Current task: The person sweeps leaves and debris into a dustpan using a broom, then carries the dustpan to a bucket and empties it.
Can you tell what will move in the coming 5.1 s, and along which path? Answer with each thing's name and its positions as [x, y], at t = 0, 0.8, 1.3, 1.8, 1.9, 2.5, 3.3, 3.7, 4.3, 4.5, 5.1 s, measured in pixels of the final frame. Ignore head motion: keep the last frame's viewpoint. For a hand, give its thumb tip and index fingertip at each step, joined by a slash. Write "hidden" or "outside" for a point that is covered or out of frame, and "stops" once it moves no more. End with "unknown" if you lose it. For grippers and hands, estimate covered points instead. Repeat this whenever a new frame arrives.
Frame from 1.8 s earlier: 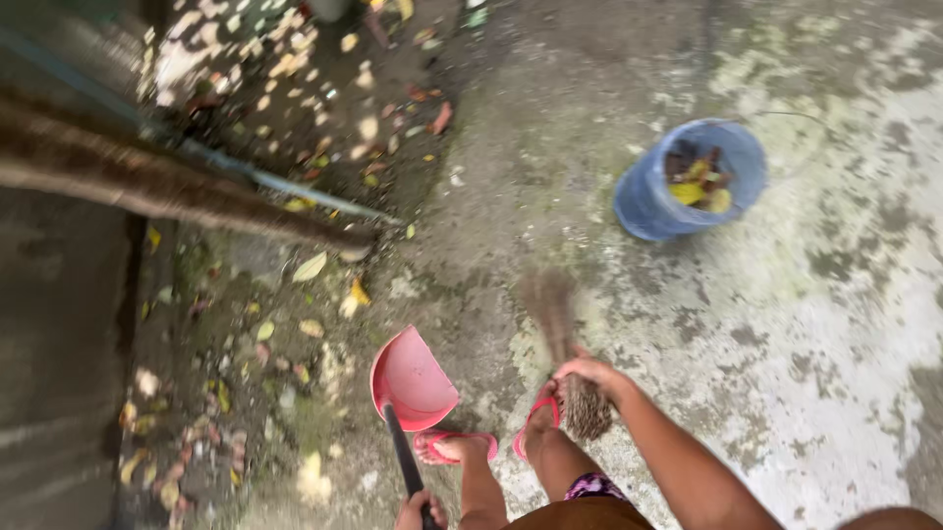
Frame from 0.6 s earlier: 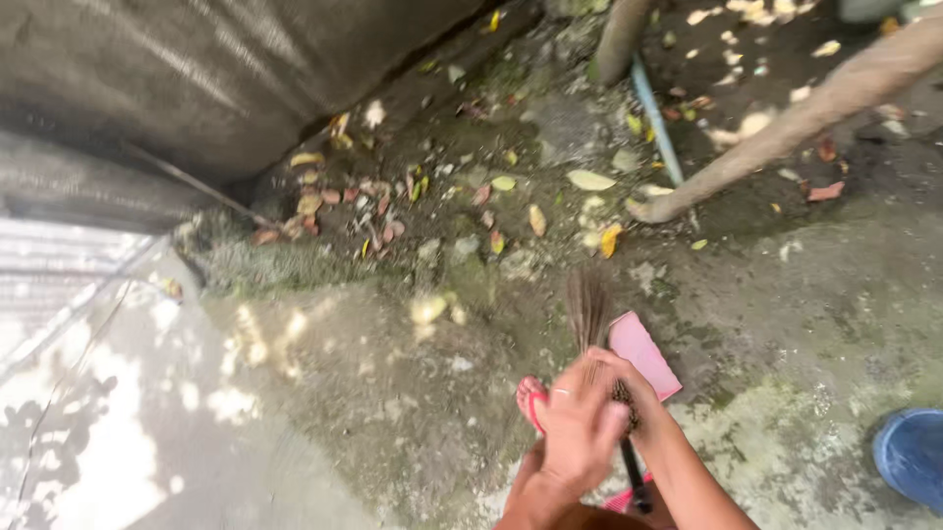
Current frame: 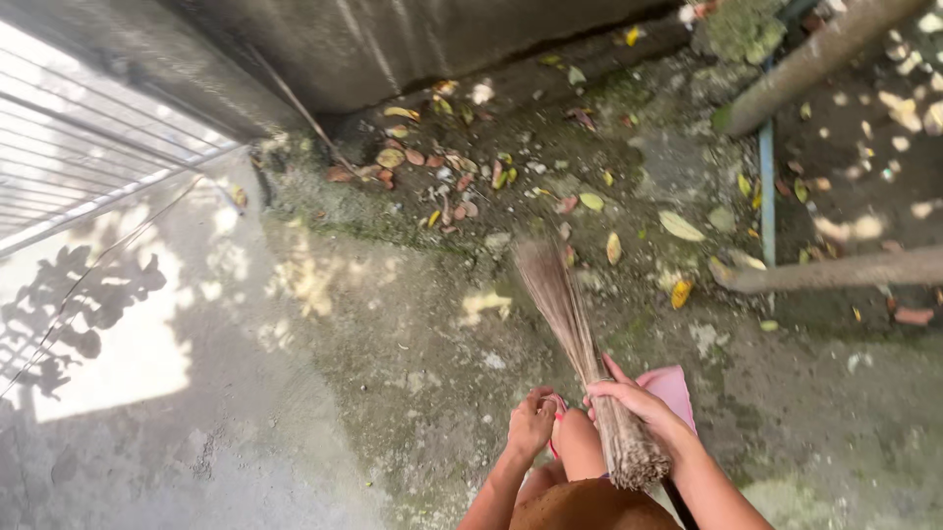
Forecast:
stick broom: [585, 364] [369, 183] [193, 151] [101, 151] [124, 164] [131, 133] [168, 157] [179, 167] [226, 156] [282, 156] [337, 204]
left hand: [548, 402]/[548, 392] [370, 247]/[377, 240] [207, 184]/[222, 187] [102, 179]/[131, 183] [99, 192]/[123, 194] [122, 204]/[143, 208] [135, 206]/[154, 211] [142, 202]/[162, 208] [213, 142]/[225, 143] [256, 109]/[262, 101] [287, 98]/[299, 88]
right hand: [595, 388]/[606, 360] [381, 190]/[378, 197] [199, 154]/[205, 164] [99, 147]/[94, 159] [133, 161]/[122, 168] [129, 134]/[125, 145] [166, 164]/[156, 173] [184, 177]/[171, 180] [233, 160]/[226, 163] [298, 165]/[287, 166] [296, 222]/[329, 231]

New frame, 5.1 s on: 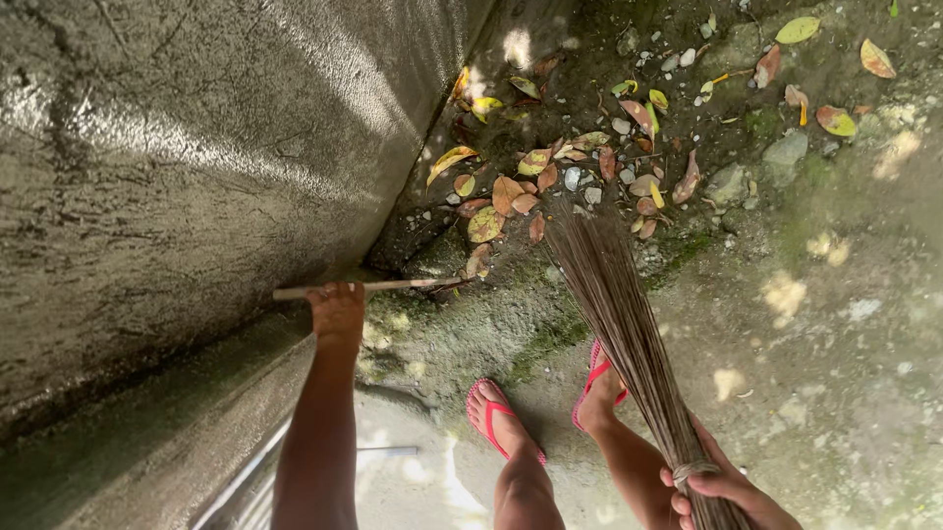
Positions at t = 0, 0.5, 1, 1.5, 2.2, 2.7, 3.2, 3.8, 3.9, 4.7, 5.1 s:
stick broom: [648, 375] [624, 362] [668, 419] [687, 378] [593, 391] [572, 371] [652, 318] [560, 286] [622, 287] [449, 308] [538, 291]
thin wooden stick: [368, 287] [375, 307] [435, 344] [560, 275] [473, 290] [439, 302] [448, 307] [433, 286] [438, 272] [378, 304] [396, 300]
pile of fallen leaves: [567, 180] [567, 180] [567, 180] [567, 180] [567, 180] [567, 180] [592, 177] [609, 177] [617, 156] [633, 154] [638, 144]
left hand: [354, 305]/[352, 280] [357, 317]/[352, 303] [461, 359]/[452, 375] [590, 283]/[572, 303] [487, 324]/[472, 302] [437, 334]/[445, 327] [447, 336]/[452, 328] [434, 312]/[442, 298] [435, 307]/[443, 300] [386, 327]/[386, 313] [403, 329]/[399, 312]
right hand: [696, 478]/[680, 419] [668, 474]/[658, 415] [696, 489]/[678, 413] [722, 449]/[708, 402] [610, 426]/[582, 416] [540, 419]/[567, 378] [659, 343]/[636, 341] [567, 330]/[552, 316] [582, 345]/[595, 321] [467, 328]/[457, 335] [512, 326]/[544, 303]

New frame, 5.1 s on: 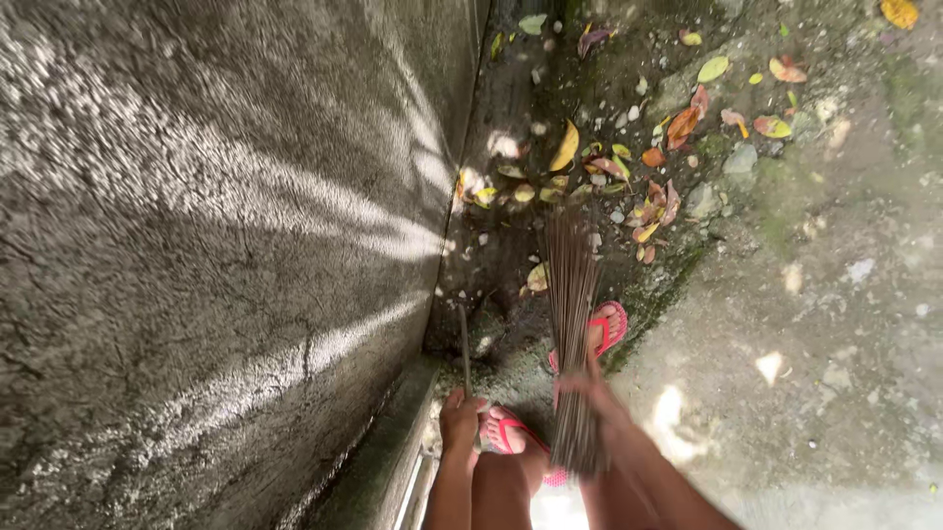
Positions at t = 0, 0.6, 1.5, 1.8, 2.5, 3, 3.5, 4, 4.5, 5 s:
stick broom: [575, 342] [559, 380] [604, 255] [555, 279] [549, 227] [555, 222] [557, 207] [559, 186] [634, 216] [666, 292]
thin wooden stick: [466, 375] [480, 369] [483, 343] [485, 327] [494, 312] [476, 332] [491, 319] [505, 314] [513, 302] [545, 297]
pile of fallen leaves: [619, 184] [629, 185] [638, 168] [644, 165] [645, 153] [647, 156] [648, 156] [652, 157] [659, 149] [672, 154]
left hand: [479, 398]/[470, 384] [493, 398]/[484, 383] [494, 369]/[488, 357] [502, 357]/[487, 345] [511, 345]/[496, 336] [493, 351]/[480, 343] [508, 345]/[496, 337] [514, 337]/[503, 325] [526, 331]/[514, 321] [554, 329]/[539, 315]
right hand: [563, 375]/[582, 348] [576, 386]/[571, 367] [610, 274]/[591, 273] [552, 287]/[565, 272] [549, 243]/[557, 234] [552, 243]/[544, 238] [567, 227]/[564, 240] [555, 188]/[567, 183] [647, 237]/[636, 235] [704, 302]/[695, 294]

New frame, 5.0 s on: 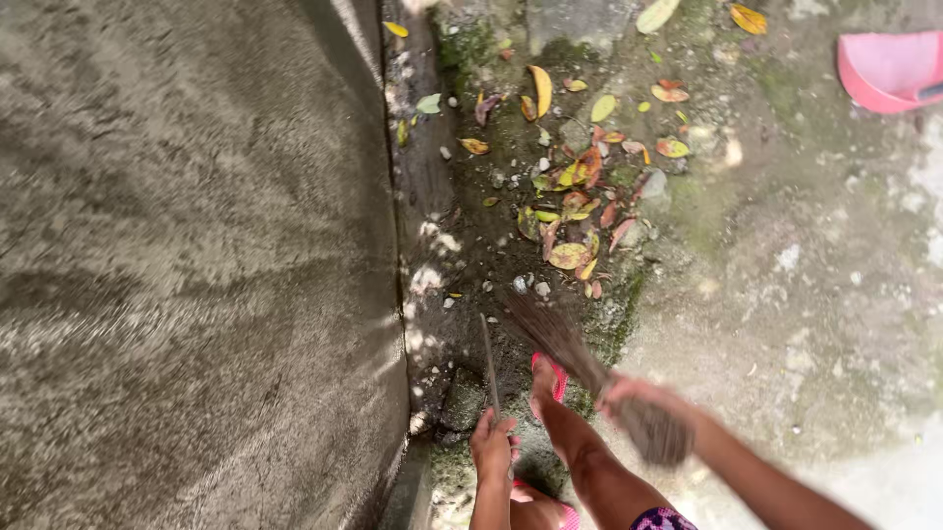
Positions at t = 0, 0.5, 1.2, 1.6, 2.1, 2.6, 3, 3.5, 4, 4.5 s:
stick broom: [592, 375] [661, 347] [585, 288] [660, 233] [569, 224] [467, 122] [430, 91] outside [446, 67] [427, 109]
thin wooden stick: [494, 390] [511, 372] [506, 337] [512, 304] [495, 271] [464, 241] [439, 216] [408, 187] [402, 172] [406, 186]
pile of fallen leaves: [582, 206] [596, 182] [617, 152] [621, 148] [634, 153] stops
left hand: [507, 423]/[494, 408] [526, 406]/[512, 391] [520, 365]/[509, 354] [529, 335]/[515, 324] [506, 284]/[494, 276] [452, 252]/[437, 251] [443, 239]/[432, 237] [419, 199]/[410, 203] [416, 184]/[405, 192] [416, 221]/[415, 221]
right hand: [623, 384]/[620, 367] [662, 385]/[670, 344] [609, 303]/[597, 289] [652, 287]/[676, 239] [575, 242]/[563, 237] [437, 129]/[480, 139] [414, 82]/[408, 104] outside [433, 68]/[432, 90] [407, 123]/[423, 128]

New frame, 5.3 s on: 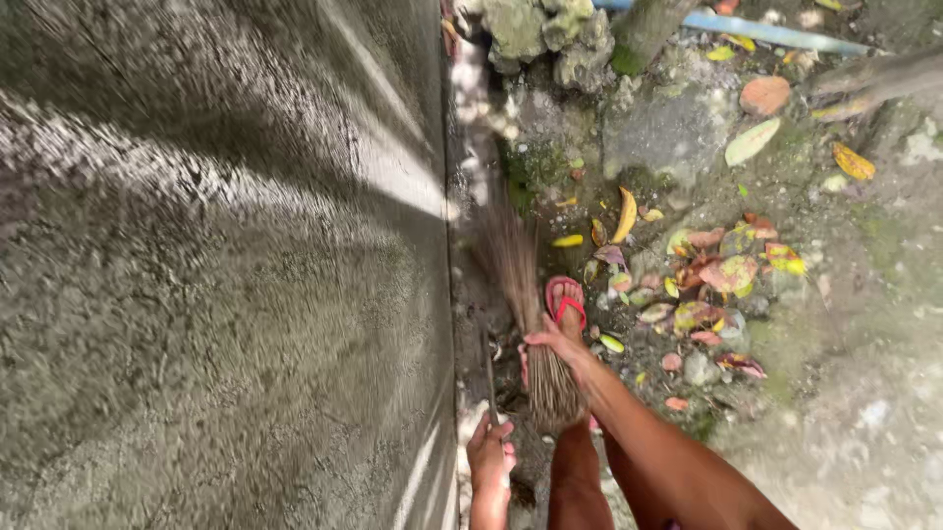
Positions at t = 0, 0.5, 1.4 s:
stick broom: [530, 317] [571, 296] [637, 181]
thin wooden stick: [491, 397] [498, 401] [532, 304]
left hand: [503, 431]/[488, 414] [507, 434]/[493, 419] [538, 349]/[530, 340]
right hand: [525, 335]/[521, 326] [565, 319]/[550, 320] [644, 199]/[621, 203]

